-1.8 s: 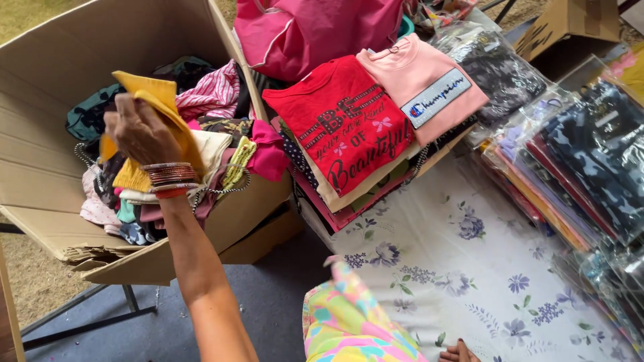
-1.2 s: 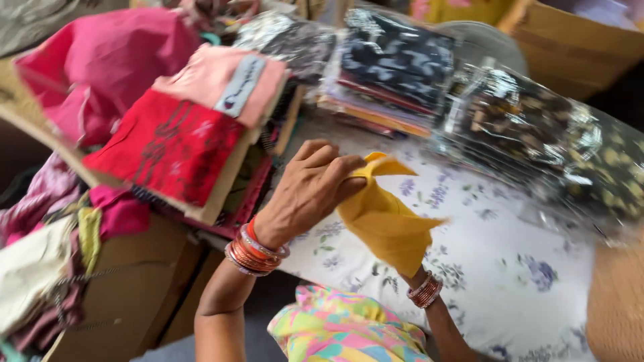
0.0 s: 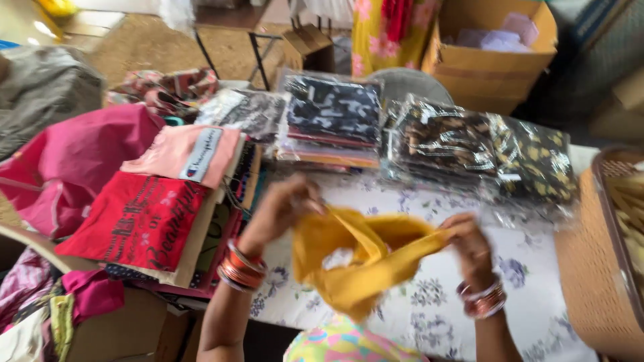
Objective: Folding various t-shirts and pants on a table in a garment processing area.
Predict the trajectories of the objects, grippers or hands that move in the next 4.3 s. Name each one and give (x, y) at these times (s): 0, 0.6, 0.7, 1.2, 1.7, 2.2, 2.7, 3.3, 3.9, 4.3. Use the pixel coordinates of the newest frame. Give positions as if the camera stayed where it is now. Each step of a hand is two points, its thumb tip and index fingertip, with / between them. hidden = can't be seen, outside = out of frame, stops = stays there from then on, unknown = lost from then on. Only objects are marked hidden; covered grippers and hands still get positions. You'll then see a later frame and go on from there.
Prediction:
yellow cargo pants: (362, 261) (403, 262) (411, 267) (427, 259) (412, 265) (392, 263) (395, 279) (395, 271) (433, 219) (430, 213)
left hand: (319, 206)/(317, 201) (343, 184)/(335, 177) (356, 206)/(351, 194) (349, 264)/(373, 249) (357, 217)/(368, 216) (389, 217)/(394, 215) (393, 269)/(425, 230) (411, 233)/(416, 225) (468, 161)/(466, 148) (470, 144)/(475, 125)
right hand: (451, 236)/(447, 237) (497, 230)/(485, 231) (495, 227)/(479, 218) (499, 228)/(470, 214) (515, 252)/(516, 250) (396, 266)/(404, 250) (412, 255)/(417, 247) (411, 251)/(418, 246) (443, 296)/(442, 282) (433, 311)/(429, 301)

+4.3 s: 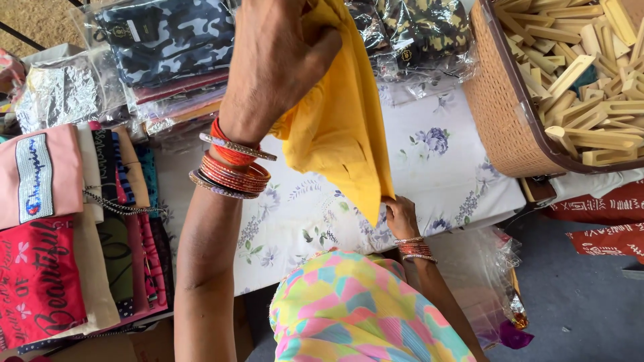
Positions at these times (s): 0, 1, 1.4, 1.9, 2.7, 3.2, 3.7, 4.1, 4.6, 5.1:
yellow cargo pants: (337, 126) (286, 142) (306, 164) (309, 189) (282, 188) (305, 190) (311, 186) (312, 180) (307, 171) (310, 173)
left hand: (321, 35)/(310, 4) (190, 116)/(185, 104) (220, 209)/(218, 200) (234, 248)/(240, 238) (293, 256)/(295, 248) (298, 217)/(296, 205) (277, 188)/(269, 174) (258, 191)/(251, 181) (246, 176)/(247, 175) (318, 210)/(312, 197)
right hand: (388, 205)/(381, 199) (406, 152)/(406, 157) (406, 155)/(408, 156) (417, 185)/(417, 187) (273, 195)/(267, 178) (401, 165)/(418, 158) (413, 156)/(425, 147) (354, 175)/(358, 153) (371, 162)/(382, 140) (361, 166)/(371, 144)

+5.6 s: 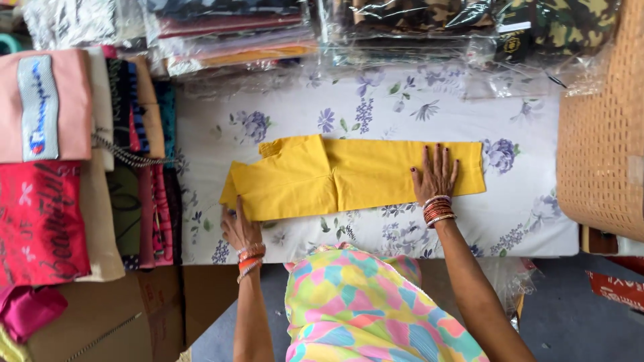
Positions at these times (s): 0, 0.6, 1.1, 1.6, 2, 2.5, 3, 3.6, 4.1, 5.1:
yellow cargo pants: (344, 177) (360, 177) (360, 173) (368, 170) (366, 163) (366, 163) (366, 163) (352, 167) (362, 159) (372, 174)
left hand: (251, 219)/(236, 200) (305, 162)/(307, 141) (277, 196)/(267, 196) (311, 172)/(293, 155) (304, 170)/(290, 153) (309, 171)/(298, 149) (299, 168)/(285, 149) (303, 185)/(287, 165) stops
right hand: (411, 169)/(425, 145) (413, 170)/(425, 147) (411, 169)/(424, 146) (362, 186)/(378, 161) (444, 155)/(464, 134) (353, 172)/(376, 150) (462, 157)/(482, 136) (361, 144)/(357, 124) (444, 131)/(446, 133) (469, 173)/(471, 173)

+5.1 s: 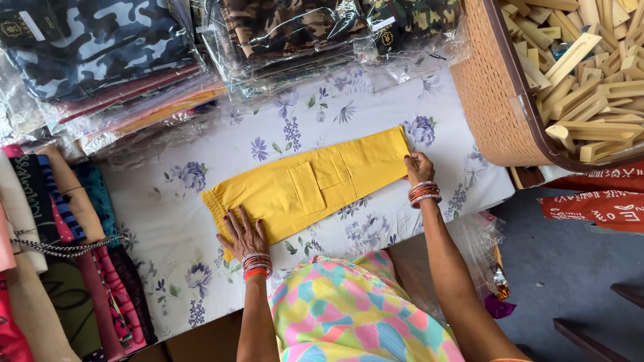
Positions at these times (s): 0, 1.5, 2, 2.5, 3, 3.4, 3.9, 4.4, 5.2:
yellow cargo pants: (312, 186) (298, 180) (298, 180) (298, 180) (320, 181) (304, 159) (310, 175) (307, 198) (307, 198)
left hand: (258, 221)/(238, 206) (270, 218)/(254, 200) (286, 205)/(276, 184) (240, 181)/(235, 172) (235, 195)/(230, 188) (200, 170)/(194, 171) (223, 234)/(227, 232) (233, 251)/(243, 241) (256, 227)/(234, 214)
right hand: (406, 156)/(408, 154) (382, 145)/(391, 120) (294, 201)/(293, 175) (386, 142)/(395, 119) (398, 139)/(400, 123) (401, 111)/(410, 101) (412, 153)/(414, 144) (407, 172)/(400, 166) (384, 159)/(395, 134)

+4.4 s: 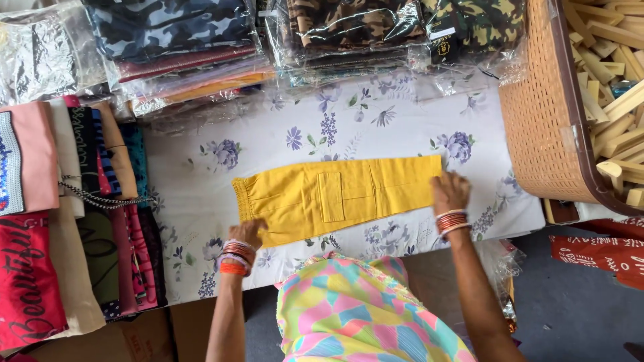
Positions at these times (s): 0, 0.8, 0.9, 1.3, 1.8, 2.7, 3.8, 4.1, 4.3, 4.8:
left hand: (253, 235)/(263, 227) (279, 216)/(260, 200) (281, 214)/(262, 199) (322, 192)/(316, 170) (273, 185)/(263, 167) (275, 229)/(257, 210) (262, 237)/(264, 234) (252, 207)/(251, 204) (242, 208)/(242, 201) (240, 195)/(242, 191)
right hand: (436, 189)/(429, 182) (415, 173)/(430, 150) (415, 173)/(430, 151) (334, 202)/(337, 177) (420, 169)/(438, 147) (427, 185)/(439, 162) (356, 219)/(360, 192) (385, 210)/(378, 183) (429, 200)/(427, 188) (432, 170)/(435, 170)

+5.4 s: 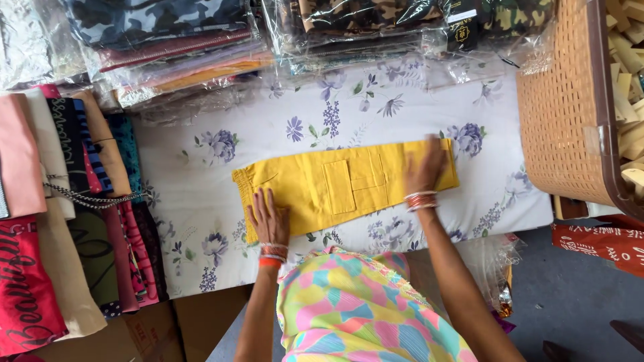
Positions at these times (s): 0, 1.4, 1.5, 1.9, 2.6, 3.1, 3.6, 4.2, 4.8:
yellow cargo pants: (342, 184) (342, 184) (342, 184) (342, 184) (343, 182) (347, 175) (350, 208) (337, 191) (337, 191)
left hand: (286, 207)/(268, 189) (328, 195)/(314, 167) (300, 189)/(288, 166) (277, 185)/(265, 163) (274, 234)/(277, 222) (258, 205)/(254, 199) (245, 197)/(246, 197) (318, 196)/(302, 172) (284, 207)/(261, 191)
right hand: (408, 154)/(430, 135) (325, 196)/(326, 171) (356, 181)/(362, 153) (430, 149)/(445, 124) (384, 205)/(401, 177) (442, 187)/(443, 171) (456, 162)/(458, 160) (362, 185)/(372, 159) (430, 155)/(445, 132)

